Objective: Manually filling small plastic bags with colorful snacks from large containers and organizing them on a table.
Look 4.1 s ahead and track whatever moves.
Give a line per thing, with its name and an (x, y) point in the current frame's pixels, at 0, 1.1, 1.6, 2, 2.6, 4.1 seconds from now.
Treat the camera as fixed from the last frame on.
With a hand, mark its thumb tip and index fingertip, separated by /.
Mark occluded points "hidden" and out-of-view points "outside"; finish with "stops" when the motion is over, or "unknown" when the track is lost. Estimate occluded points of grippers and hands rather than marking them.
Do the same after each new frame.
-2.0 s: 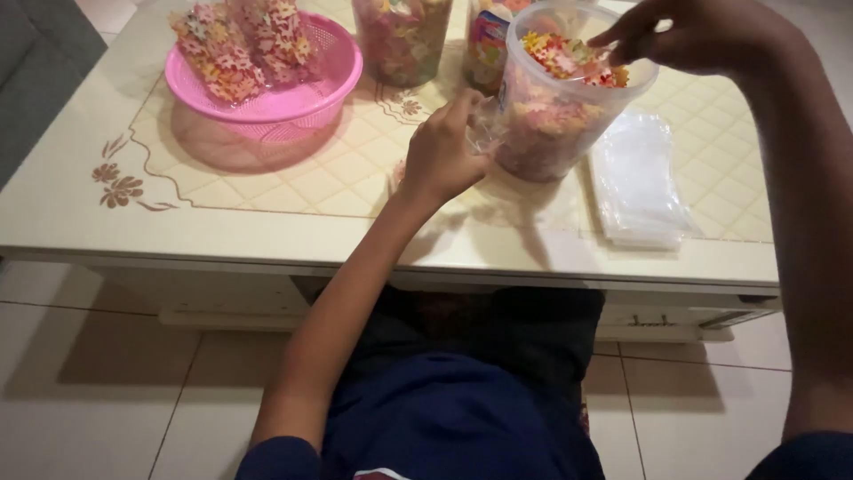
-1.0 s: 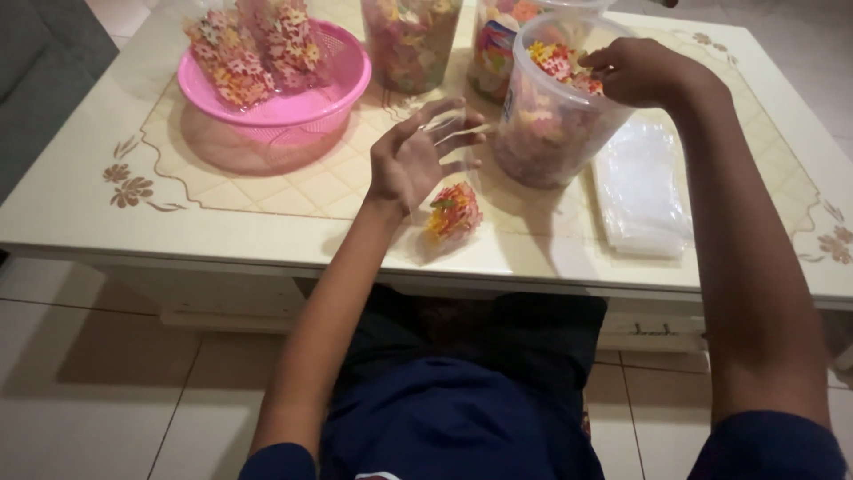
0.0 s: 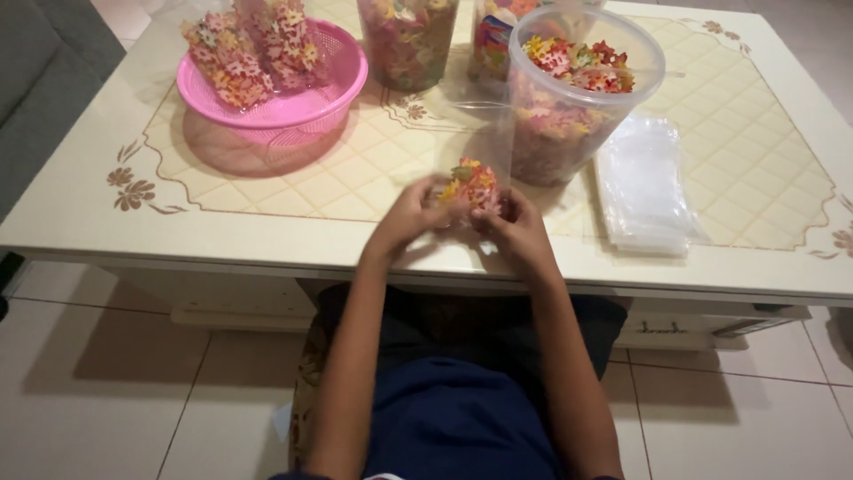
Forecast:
small clear plastic bag of colorful snacks: (472, 173) (462, 170) (464, 170) (471, 178) (461, 190) (452, 194)
left hand: (463, 201)/(455, 178) (458, 212)/(438, 206) (465, 219)/(433, 225) (467, 225)/(449, 222) (469, 217)/(459, 206) (465, 217)/(460, 204)
right hand: (472, 215)/(485, 206) (466, 217)/(476, 224) (464, 213)/(472, 224) (468, 206)/(475, 223) (462, 217)/(470, 221) (453, 230)/(462, 222)

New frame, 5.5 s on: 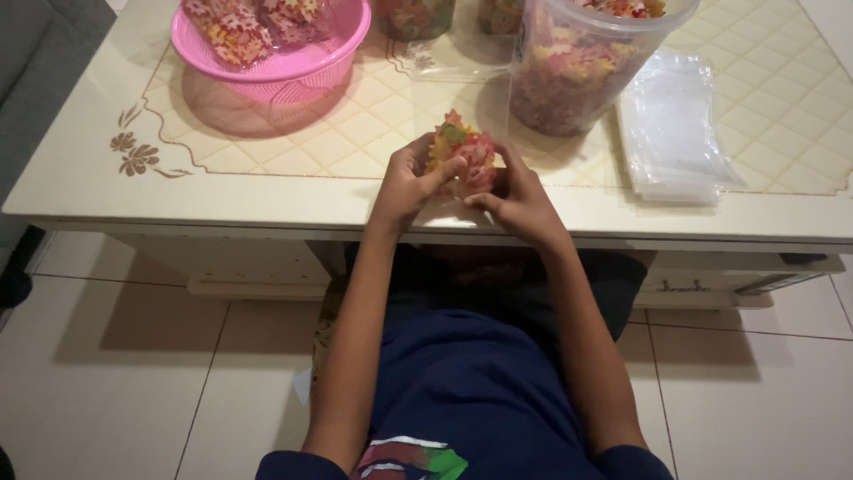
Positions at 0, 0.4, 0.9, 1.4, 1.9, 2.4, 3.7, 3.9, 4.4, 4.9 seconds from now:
small clear plastic bag of colorful snacks: (462, 136) (482, 119) (489, 131) (477, 148) (473, 154) (470, 153) stops
left hand: (475, 163)/(466, 136) (482, 176)/(460, 177) (486, 187)/(483, 164) (486, 179)/(481, 162) (471, 178)/(473, 165) (484, 180)/(479, 165) (472, 187)/(451, 136) (473, 182)/(456, 136) (474, 178)/(472, 148) (475, 170)/(472, 137)
right hand: (465, 201)/(476, 141) (480, 178)/(488, 167) (486, 160)/(492, 167) (487, 168)/(495, 169) (475, 172)/(498, 185) (477, 176)/(478, 161) (475, 178)/(472, 157) (479, 175)/(477, 151) (471, 185)/(477, 146) (482, 176)/(478, 143)

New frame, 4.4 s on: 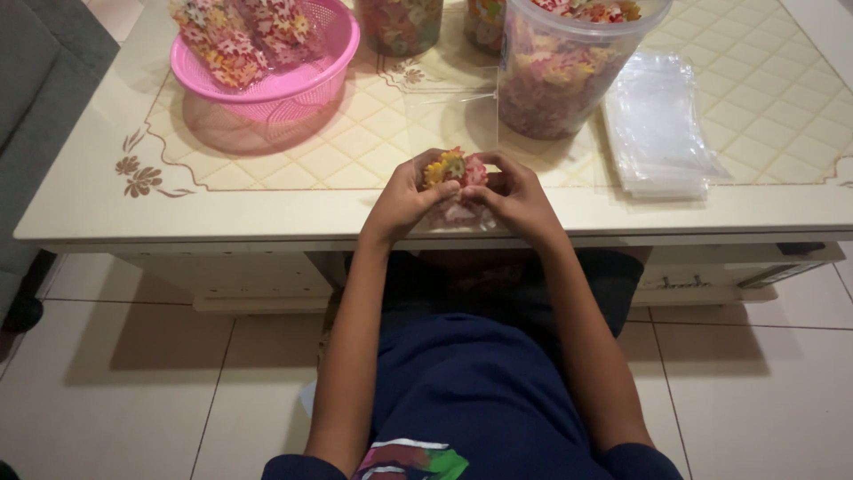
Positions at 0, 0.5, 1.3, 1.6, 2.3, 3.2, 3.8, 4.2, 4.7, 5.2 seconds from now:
small clear plastic bag of colorful snacks: (453, 160) (452, 161) (448, 175) (416, 155) (383, 139) (376, 143) (383, 151) (386, 157) (379, 151) (382, 149)
clear plastic spoon: hidden hidden hidden (644, 3) hidden outside (515, 56) hidden hidden hidden
left hand: (464, 185)/(460, 156) (463, 177)/(459, 146) (425, 100)/(470, 73) (453, 113)/(450, 77) (466, 141)/(464, 99) (466, 145)/(457, 101) (477, 128)/(461, 72) (474, 133)/(460, 84) (453, 145)/(460, 106) (456, 143)/(462, 105)
right hand: (460, 192)/(464, 154) (470, 183)/(466, 151) (469, 183)/(480, 136) (578, 94)/(581, 88) outside/(582, 8) outside (546, 48)/(528, 46) (535, 49)/(513, 50) outside outside/(566, 7)

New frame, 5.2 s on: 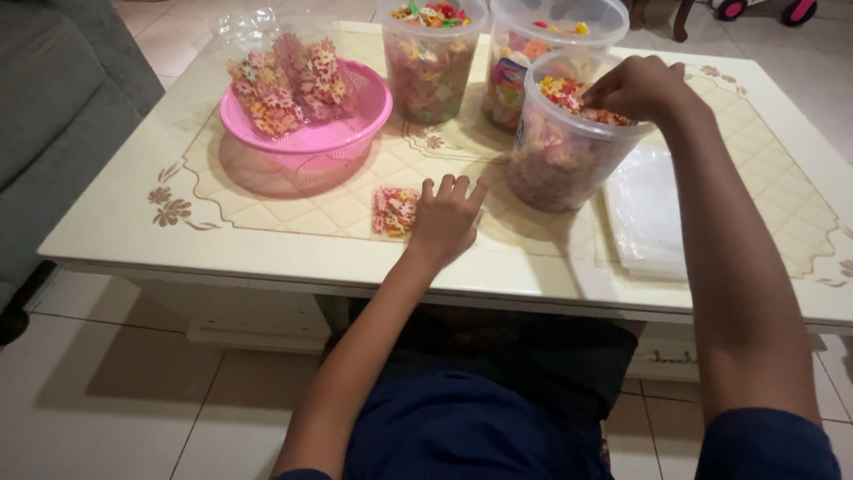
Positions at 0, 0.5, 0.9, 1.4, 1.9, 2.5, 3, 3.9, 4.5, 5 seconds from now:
small clear plastic bag of colorful snacks: (403, 211) (403, 213) (414, 208) (425, 206) (388, 214) (390, 215) (389, 214) (418, 218) (441, 208) (458, 206)
clear plastic spoon: hidden (605, 93) (611, 90) (532, 148) (599, 100) hidden hidden (533, 150) hidden hidden
left hand: (474, 212)/(484, 179) (476, 212)/(482, 180) (500, 187)/(489, 144) (522, 186)/(506, 142) (460, 207)/(461, 178) (462, 209)/(464, 179) (462, 210)/(463, 179) (507, 193)/(491, 153) (469, 149)/(463, 136) (403, 123)/(444, 117)
right hand: (597, 101)/(585, 105) (603, 91)/(608, 86) (627, 86)/(615, 82) (568, 137)/(545, 140) (609, 93)/(601, 81) (595, 102)/(572, 113) (591, 105)/(576, 110) (570, 132)/(550, 136) (629, 95)/(614, 89) (551, 114)/(545, 125)

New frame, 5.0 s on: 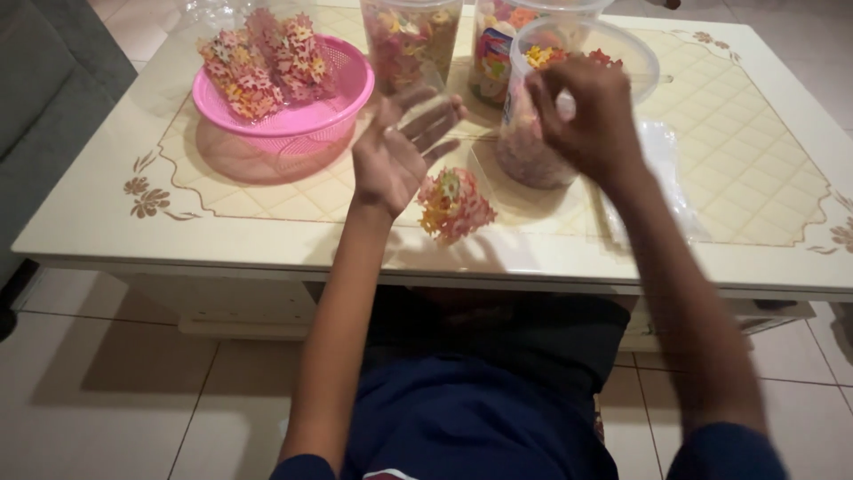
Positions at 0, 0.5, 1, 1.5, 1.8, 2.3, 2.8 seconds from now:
small clear plastic bag of colorful snacks: (446, 184) (445, 141) (447, 162) (452, 154) stops
left hand: (386, 98)/(430, 92) (446, 147)/(449, 152) (479, 182)/(462, 190) (474, 187)/(462, 183) stops
right hand: (541, 85)/(535, 97) (439, 176)/(449, 165) (431, 200)/(445, 188) (447, 183)/(456, 165) (446, 186)/(458, 155) stops

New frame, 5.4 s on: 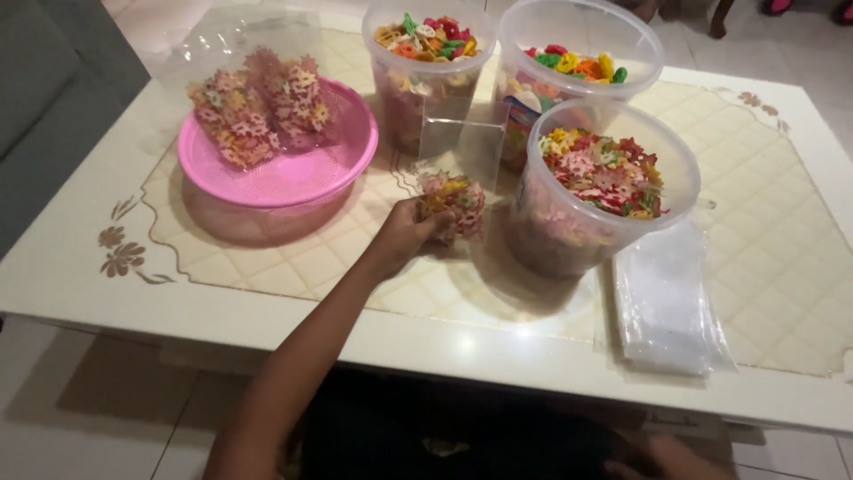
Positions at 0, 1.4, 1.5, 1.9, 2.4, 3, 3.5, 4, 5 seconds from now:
left hand: (455, 210)/(453, 205) (462, 230)/(456, 201) (462, 231)/(456, 200) (462, 233)/(456, 194) (466, 234)/(461, 199) (459, 225)/(451, 215) (464, 239)/(470, 213) (475, 229)/(471, 220) (472, 215)/(462, 224)

